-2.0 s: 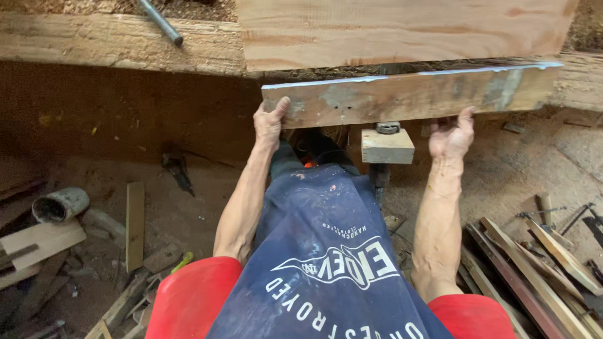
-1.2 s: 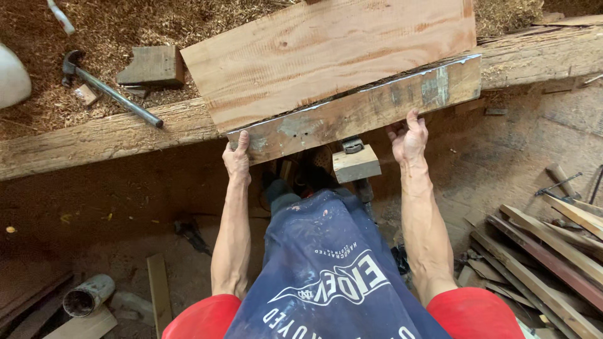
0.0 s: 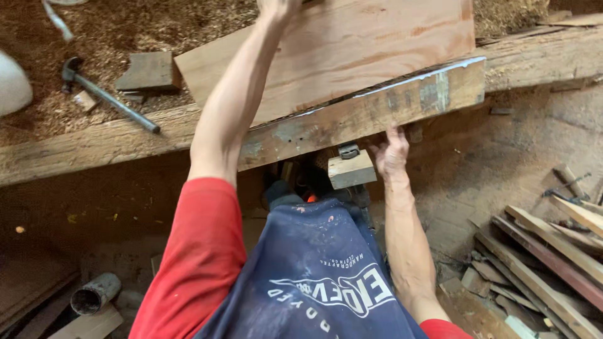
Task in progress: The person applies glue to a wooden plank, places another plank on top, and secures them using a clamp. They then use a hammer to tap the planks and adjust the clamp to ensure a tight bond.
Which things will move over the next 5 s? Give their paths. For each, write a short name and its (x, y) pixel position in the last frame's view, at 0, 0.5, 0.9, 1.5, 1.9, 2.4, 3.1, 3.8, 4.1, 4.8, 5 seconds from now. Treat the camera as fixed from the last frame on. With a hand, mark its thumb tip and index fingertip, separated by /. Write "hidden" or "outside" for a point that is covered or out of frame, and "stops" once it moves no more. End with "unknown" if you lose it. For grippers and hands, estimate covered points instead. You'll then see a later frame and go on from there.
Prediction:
narrow paint-stained wooden plank: (360, 116) (350, 124) (354, 124) (355, 130) stops
wide pale wooden board: (328, 60) (329, 59) (329, 59) (330, 76) stops
metal bar clamp's sliding jaw: outside outside outside outside outside outside outside stops
right hand: (395, 125)/(391, 118) (385, 127)/(378, 122) (387, 128)/(381, 122) (402, 140)/(398, 136) (421, 147)/(428, 142) outside outside outside outside outside outside

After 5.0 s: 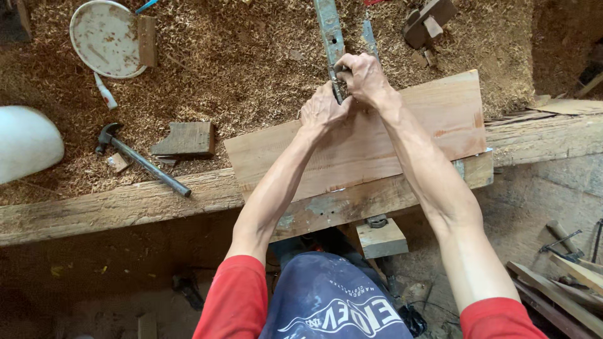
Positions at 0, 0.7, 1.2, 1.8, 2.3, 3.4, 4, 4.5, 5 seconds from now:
narrow paint-stained wooden plank: (377, 197) (377, 197) (377, 197) (377, 197) (377, 197) (392, 196) (393, 196) (398, 198) (386, 190)
metal bar clamp's screw with crank handle: hidden hidden hidden (401, 290) (389, 312) (407, 296) stops
left hand: (349, 97)/(330, 86) (345, 97)/(323, 64) (356, 130)/(347, 114) (403, 295)/(413, 256) (287, 227)/(256, 212) (281, 219)/(271, 206) (286, 217)/(276, 208) (285, 216)/(280, 206) (281, 214)/(277, 202)
right hand: (340, 68)/(338, 66) (341, 69)/(340, 60) (505, 235)/(500, 230) (381, 277)/(386, 273) (371, 310)/(393, 306) (519, 191)/(516, 191) (504, 157)/(500, 172) (514, 159)/(505, 176) (493, 268)/(483, 264)

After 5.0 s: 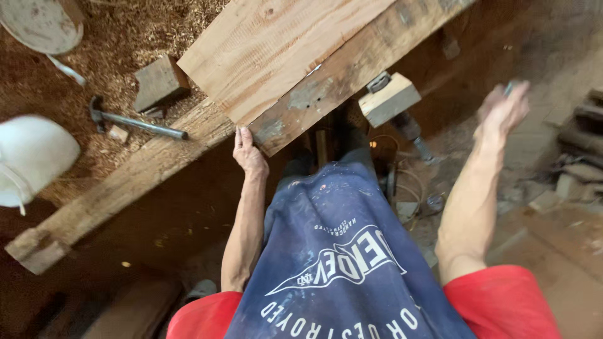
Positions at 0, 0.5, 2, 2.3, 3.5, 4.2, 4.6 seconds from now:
narrow paint-stained wooden plank: (363, 58) (351, 57) (345, 52) (347, 48) (358, 57) (356, 59) (366, 63)
metal bar clamp's screw with crank handle: (415, 158) (394, 165) (405, 186) (465, 175) (411, 173) (471, 136) (424, 157)
right hand: (516, 85)/(504, 87) (369, 173)/(375, 161) (413, 175)/(411, 172) (500, 191)/(489, 183) (405, 174)/(381, 178) (512, 108)/(506, 107) (417, 136)/(407, 134)

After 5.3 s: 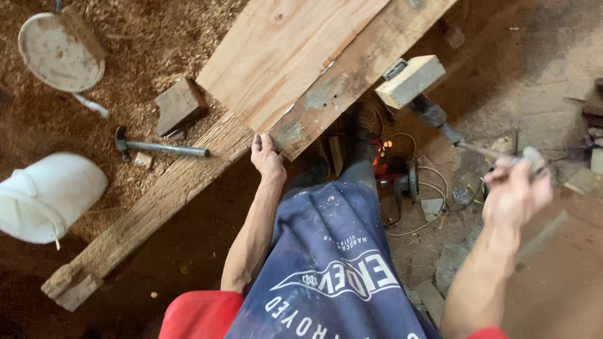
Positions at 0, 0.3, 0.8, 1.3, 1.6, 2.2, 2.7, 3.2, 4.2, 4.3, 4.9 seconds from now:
narrow paint-stained wooden plank: (366, 58) (361, 56) (356, 71) (362, 60) (369, 53) (363, 52) (364, 49) (377, 31) (398, 35) stops
metal bar clamp's screw with crank handle: (492, 154) (494, 119) (436, 148) (417, 165) (435, 170) (444, 170) (482, 144) (483, 103) (540, 80) stops
metal claw hammer: (160, 148) (160, 148) (160, 148) (160, 148) (160, 148) (160, 148) (160, 148) (160, 148) (158, 157) (160, 158) (461, 93)
left hand: (263, 135)/(260, 130) (265, 133)/(261, 128) (264, 135)/(261, 130) (266, 134)/(266, 129) (266, 132)/(270, 130) (259, 130)/(263, 127) (259, 130)/(262, 125) (258, 127)/(255, 123) (195, 151)/(194, 158) (192, 151)/(191, 159) (376, 188)/(372, 163)
right hand: (520, 159)/(519, 148) (549, 84)/(529, 90) (453, 99)/(439, 110) (420, 161)/(396, 168) (414, 192)/(423, 186) (445, 186)/(453, 179) (549, 126)/(533, 139) (511, 57)/(509, 65) (428, 87)/(437, 73) (390, 101)/(396, 92) (443, 90)/(443, 88)

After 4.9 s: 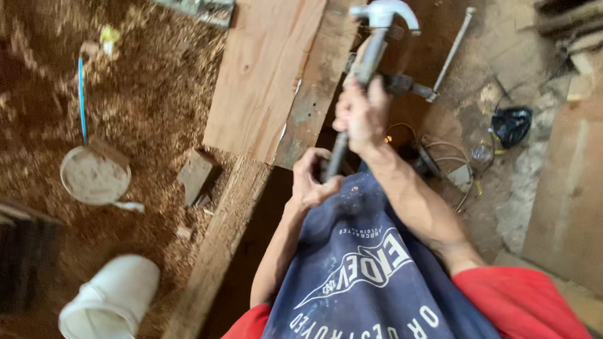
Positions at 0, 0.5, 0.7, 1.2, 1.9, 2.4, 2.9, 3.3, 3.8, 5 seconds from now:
narrow paint-stained wooden plank: (330, 57) (330, 57) (330, 57) (330, 57) (330, 57) (323, 103) (316, 63) (308, 52) (314, 61) (319, 63)
metal claw hammer: (363, 80) (462, 93) (516, 67) (528, 24) outside outside outside outside outside outside
left hand: (338, 179)/(328, 160) (379, 139)/(374, 139) (418, 117)/(412, 119) (439, 56)/(432, 62) (341, 35)/(349, 47) (346, 4)/(364, 41) outside/(370, 2) outside outside outside
right hand: (347, 82)/(349, 81) (459, 96)/(452, 80) (509, 69)/(509, 47) (525, 25)/(506, 20) outside outside outside outside outside outside

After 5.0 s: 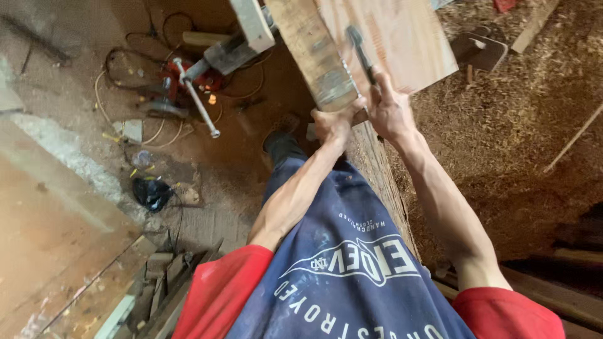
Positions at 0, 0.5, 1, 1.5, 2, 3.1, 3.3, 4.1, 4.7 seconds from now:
narrow paint-stained wooden plank: (297, 24) (292, 28) (284, 19) (296, 12) (298, 13) outside (292, 0) (290, 2) (280, 9)
metal claw hammer: (374, 83) (374, 79) (367, 97) (376, 81) (361, 45) (348, 1) (372, 3) (359, 55) (350, 99)
left hand: (364, 103)/(321, 113) (360, 101)/(318, 113) (346, 100)/(321, 113) (288, 1)/(276, 6) outside outside outside outside outside
right hand: (380, 84)/(382, 64) (375, 83)/(376, 61) (366, 98)/(369, 80) (375, 82)/(383, 65) (360, 46)/(364, 43) (343, 8)/(346, 27) (361, 11)/(361, 25) (363, 55)/(351, 74) (349, 99)/(345, 110)

